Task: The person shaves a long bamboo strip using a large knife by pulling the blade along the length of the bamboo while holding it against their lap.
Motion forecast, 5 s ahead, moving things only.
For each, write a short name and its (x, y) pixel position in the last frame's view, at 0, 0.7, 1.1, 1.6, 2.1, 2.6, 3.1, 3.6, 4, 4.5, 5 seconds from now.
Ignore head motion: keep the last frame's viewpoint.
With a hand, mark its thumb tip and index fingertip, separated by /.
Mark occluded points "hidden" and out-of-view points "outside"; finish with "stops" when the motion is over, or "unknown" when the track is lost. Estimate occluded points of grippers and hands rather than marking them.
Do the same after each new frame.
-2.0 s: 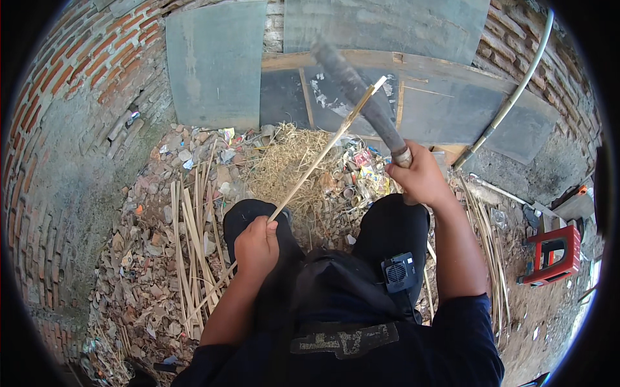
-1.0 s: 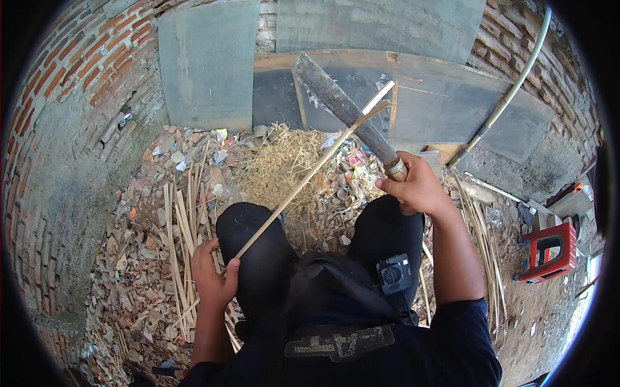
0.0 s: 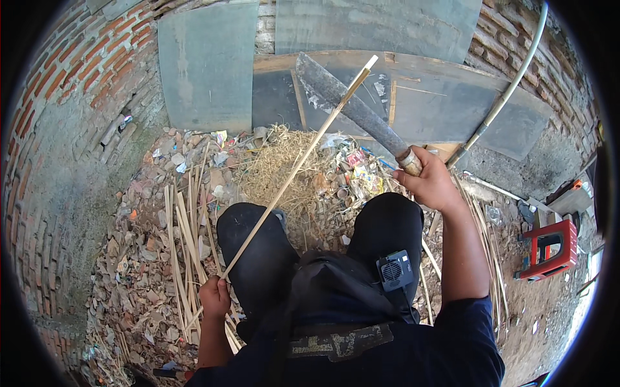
large knife with wooden handle: (361, 113) (369, 109) (348, 127) (342, 138) (341, 135) (368, 114) (326, 160) (311, 177) (449, 104) (351, 67) (371, 28)
long thin bamboo strip: (279, 195) (289, 207) (289, 210) (287, 209) (285, 207) (286, 207) (287, 205) (287, 202) (246, 172) (240, 73) (300, 14)
left hand: (223, 277)/(221, 289) (218, 281)/(215, 292) (217, 282)/(214, 292) (218, 282)/(213, 293) (217, 283)/(215, 294) (219, 283)/(216, 294) (221, 280)/(217, 292) (220, 275)/(217, 289) (155, 218)/(138, 230) (144, 55)/(106, 38) unknown
right hand: (397, 174)/(399, 163) (395, 170)/(396, 157) (382, 198)/(374, 189) (385, 187)/(386, 173) (382, 179)/(386, 168) (388, 183)/(390, 173) (373, 193)/(372, 181) (361, 206)/(361, 194) (437, 153)/(443, 153) (375, 146)/(372, 125) (345, 104)/(351, 88)

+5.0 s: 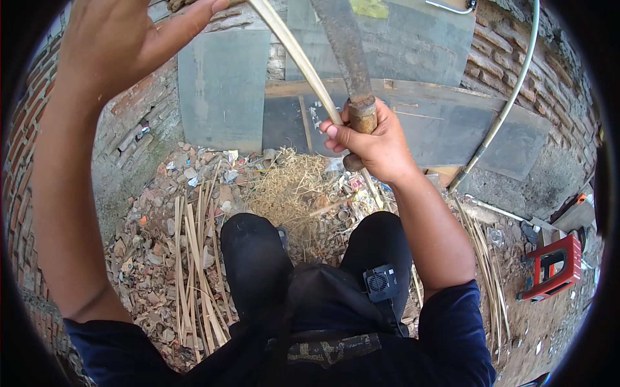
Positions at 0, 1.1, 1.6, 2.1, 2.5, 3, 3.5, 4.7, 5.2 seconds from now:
large knife with wooden handle: (353, 63) (327, 2) outside (331, 25) (348, 149) (309, 221) (346, 230) (351, 230) (350, 210)
long thin bamboo strip: (295, 53) (293, 59) (255, 64) (290, 93) (374, 105) (371, 156) (368, 154) (370, 155) (374, 157)
right hand: (331, 127)/(337, 115) (267, 81)/(288, 75) (226, 81)/(247, 72) (288, 106)/(301, 99) (367, 195)/(378, 180) (358, 240)/(362, 220) (398, 243)/(399, 225) (405, 239)/(405, 223) (402, 225)/(403, 209)

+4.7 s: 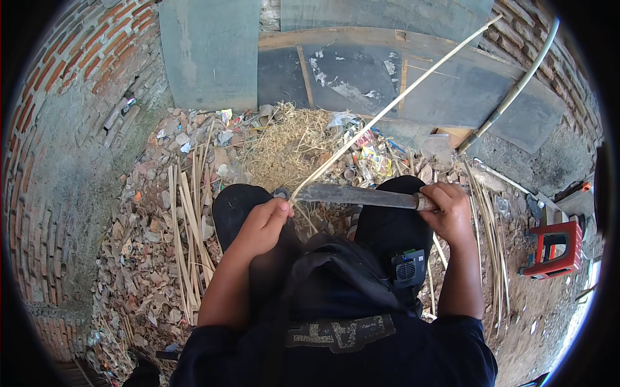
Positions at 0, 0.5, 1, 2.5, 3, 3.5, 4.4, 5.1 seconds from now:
large knife with wooden handle: (363, 196) (363, 174) (346, 173) (347, 138) (332, 139) (307, 163) (319, 109) (298, 150)
long thin bamboo strip: (386, 110) (391, 113) (384, 104) (374, 141) (334, 140) (328, 146) (317, 145) (324, 144)
left hand: (285, 203)/(288, 216) (289, 206)/(289, 213) (288, 207)/(286, 207) (260, 235)/(257, 234) (227, 263)/(227, 267) (232, 266)/(230, 269) stops
right hand: (423, 209)/(425, 191) (421, 193)/(424, 176) (408, 192)/(415, 181) (416, 168)/(422, 154) (398, 165)/(403, 147) (367, 169)/(369, 154) (369, 137)/(371, 127) (361, 155)/(363, 145)

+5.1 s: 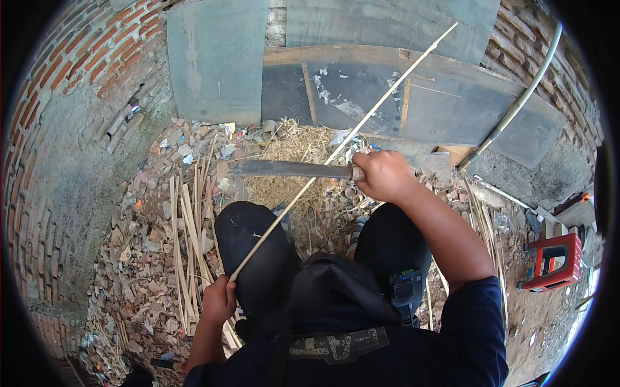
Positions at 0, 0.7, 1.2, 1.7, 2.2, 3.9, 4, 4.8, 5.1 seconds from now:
large knife with wooden handle: (302, 169) (316, 129) (325, 65) (309, 107) (300, 118) (271, 149) (274, 142) (263, 179) (259, 196)
long thin bamboo strip: (327, 163) (319, 170) (317, 136) (292, 84) (308, 63) (288, 126) (284, 127) (280, 153) (281, 157)
left hand: (234, 281)/(230, 283) (216, 301)/(216, 305) (216, 295)/(212, 293) (219, 234)/(217, 242) (242, 187)/(240, 196) (250, 212)/(241, 214) (247, 215)/(238, 216) (231, 271)/(227, 276) (229, 276)/(226, 281)
right hand: (364, 176)/(367, 166) (348, 161)/(348, 147) (333, 131)/(332, 117) (337, 139)/(344, 128) (333, 145)/(341, 135) (330, 150)/(332, 143) (335, 144)/(338, 137) (320, 174)/(316, 167) (315, 186)/(314, 174)

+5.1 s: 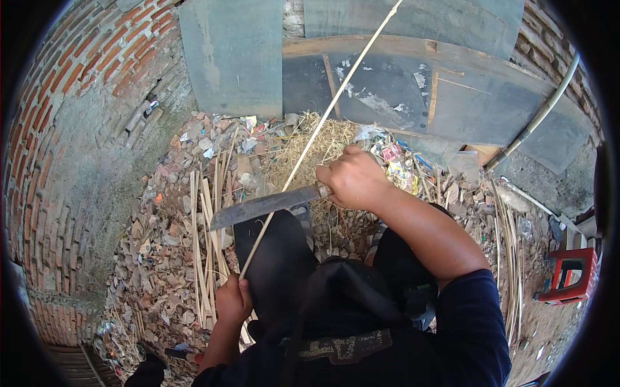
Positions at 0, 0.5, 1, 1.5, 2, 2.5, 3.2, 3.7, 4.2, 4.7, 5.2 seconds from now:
large knife with wooden handle: (276, 201) (281, 182) (271, 221) (275, 194) (286, 179) (286, 191) (277, 198) (275, 204) (271, 208) (281, 183) (283, 177)
right hand: (335, 192)/(334, 179) (337, 185)/(337, 168) (325, 198)/(321, 190) (334, 192)/(330, 181) (345, 182)/(343, 172) (343, 189)/(340, 176) (333, 192)/(330, 181) (333, 193)/(329, 183) (332, 191)/(326, 181) (339, 178)/(336, 166) (341, 172)/(339, 160)

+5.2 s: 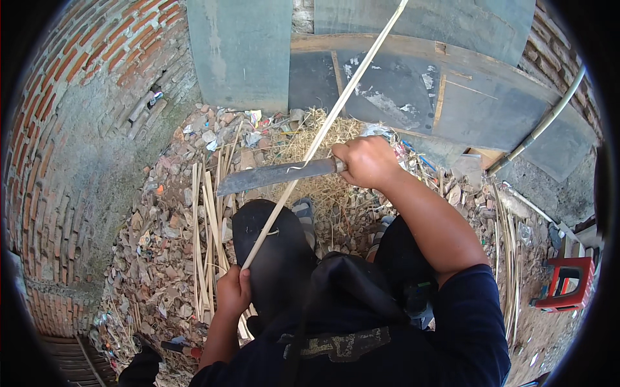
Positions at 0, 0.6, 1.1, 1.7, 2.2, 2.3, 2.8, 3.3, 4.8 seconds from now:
large knife with wooden handle: (287, 172) (277, 199) (279, 203) (288, 189) (295, 169) (316, 128) (316, 126) (305, 148) (335, 126)
left hand: (246, 269)/(241, 278) (245, 269)/(240, 280) (245, 269)/(240, 279) (242, 276)/(237, 285) (238, 283)/(233, 294) (238, 283)/(235, 295) (235, 286)/(233, 296) (234, 283)/(232, 293) (229, 288)/(226, 298)
right hand: (345, 169)/(344, 157) (338, 181)/(335, 173) (335, 179)/(332, 172) (348, 167)/(349, 160) (355, 165)/(352, 156) (368, 149)/(367, 140) (368, 154)/(365, 146) (362, 161)/(358, 151) (383, 147)/(382, 136)

